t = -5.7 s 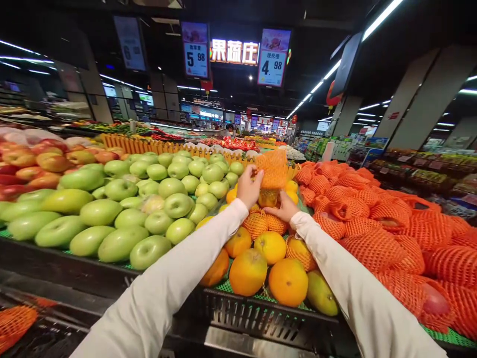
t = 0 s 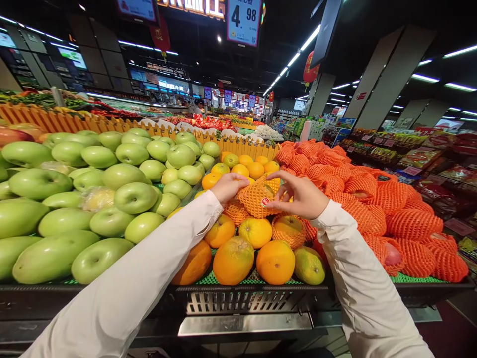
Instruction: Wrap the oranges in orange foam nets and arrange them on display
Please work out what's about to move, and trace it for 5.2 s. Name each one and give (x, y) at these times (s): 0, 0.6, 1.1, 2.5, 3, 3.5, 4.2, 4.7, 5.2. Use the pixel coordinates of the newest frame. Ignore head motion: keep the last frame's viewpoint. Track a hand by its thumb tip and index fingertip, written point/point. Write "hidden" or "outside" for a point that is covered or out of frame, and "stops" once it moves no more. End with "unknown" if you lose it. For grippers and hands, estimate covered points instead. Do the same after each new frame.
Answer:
yellow-green orange: (259, 199) (256, 200) (255, 197) (296, 172) (269, 184) (277, 184) (275, 186) stops
orange foam net with sticker: (259, 198) (255, 200) (254, 198) (296, 173) (269, 185) (276, 185) (275, 187) stops
bright yellow orange: (256, 231) (256, 231) (256, 231) (245, 167) (221, 170) (220, 171) (215, 176) stops
left hand: (249, 183)/(247, 182) (237, 197)/(243, 194) (236, 195)/(242, 195) (250, 178)/(238, 153) (230, 177)/(218, 161) (231, 171)/(220, 156) (242, 211)/(236, 194) (238, 227)/(242, 196) (234, 222)/(247, 198)
right hand: (266, 206)/(266, 184) (262, 196)/(258, 185) (246, 216)/(254, 176) (308, 156)/(293, 163) (268, 181)/(270, 169) (276, 173)/(277, 176) (274, 174)/(277, 176) (271, 176)/(277, 175) (266, 191)/(271, 169)

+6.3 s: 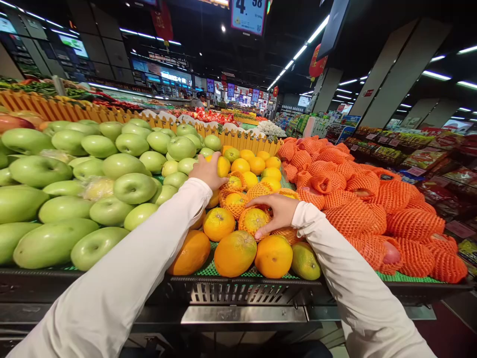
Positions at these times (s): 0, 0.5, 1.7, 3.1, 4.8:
bright yellow orange: (218, 166) (249, 163) (274, 184) (275, 199) (277, 200)
left hand: (229, 181)/(219, 157) (257, 178)/(242, 143) (269, 185)/(261, 168) (262, 185)/(256, 181) outside
right hand: (255, 237)/(245, 208) (259, 188)/(266, 156) (262, 199)/(269, 171) (270, 214)/(274, 186) unknown

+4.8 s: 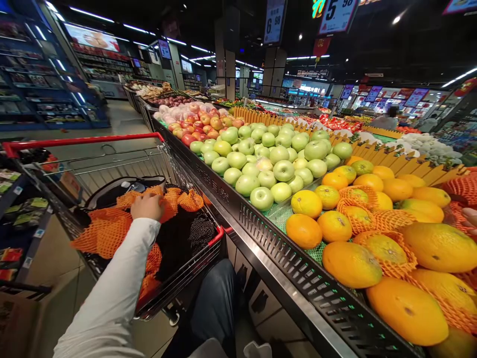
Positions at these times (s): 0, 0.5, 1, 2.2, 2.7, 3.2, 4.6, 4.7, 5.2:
bright yellow orange: (440, 247) (440, 247) (440, 247) (440, 247) (440, 247) (440, 247) (458, 212) (450, 204) (459, 204)
orange foam net: (158, 198) (153, 192) hidden (449, 225) (405, 231) (426, 239) (452, 214) (451, 211) (448, 202)
left hand: (177, 205)/(163, 205) (156, 189)/(154, 181) unknown

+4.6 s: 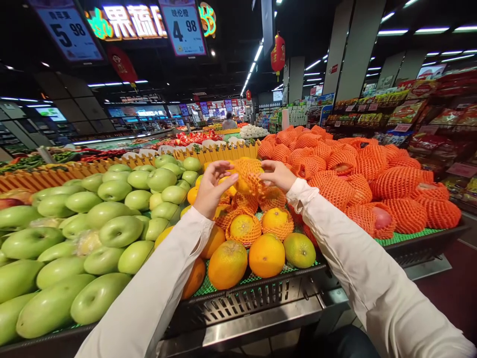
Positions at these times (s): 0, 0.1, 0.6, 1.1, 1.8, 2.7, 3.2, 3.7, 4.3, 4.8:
bright yellow orange: (247, 176) (242, 173) (244, 172) (250, 175) (242, 177) (235, 175) (253, 168) (252, 176) (250, 186) (256, 183)
orange foam net: (249, 177) (248, 175) (242, 172) (247, 173) (241, 177) (235, 179) (251, 169) (250, 178) (249, 189) (256, 187)
large orange with green patch: (228, 265) (228, 265) (228, 265) (228, 265) (228, 265) (228, 265) (228, 265) (229, 262) (204, 179) (198, 189)
left hand: (244, 179)/(231, 166) (245, 179)/(232, 163) (238, 174)/(231, 163) (228, 171)/(219, 169) (247, 180)/(237, 169) (229, 167)/(228, 176) (231, 169)/(222, 163) (240, 273)/(225, 242) (210, 189)/(206, 167) (202, 197)/(196, 180)
right hand: (252, 177)/(252, 171) (251, 171)/(250, 169) (259, 157)/(248, 166) (252, 160)/(242, 166) (257, 156)/(246, 171) (248, 181)/(249, 158) (242, 177)/(258, 157) unknown

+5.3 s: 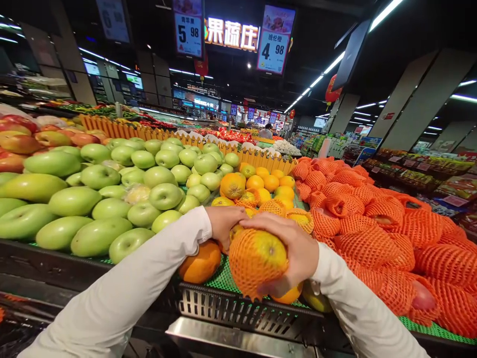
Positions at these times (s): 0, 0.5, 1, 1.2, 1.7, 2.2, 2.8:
bright yellow orange: (261, 258) (245, 273) (244, 269) (242, 270) (241, 273) (242, 273) (244, 270)
orange foam net: (256, 263) (241, 275) (242, 272) (240, 272) (237, 275) (239, 276) (243, 272)
left hand: (227, 247)/(242, 231) (227, 248)/(243, 228) (235, 243)/(239, 226) (234, 241)/(239, 224) (235, 240)/(240, 224) (226, 248)/(235, 222) (231, 244)/(237, 222)
right hand: (259, 296)/(241, 226) (247, 304)/(226, 257) (245, 304)/(230, 245) (243, 298)/(234, 246) (248, 295)/(232, 250) (239, 298)/(224, 258) (248, 251)/(242, 231)

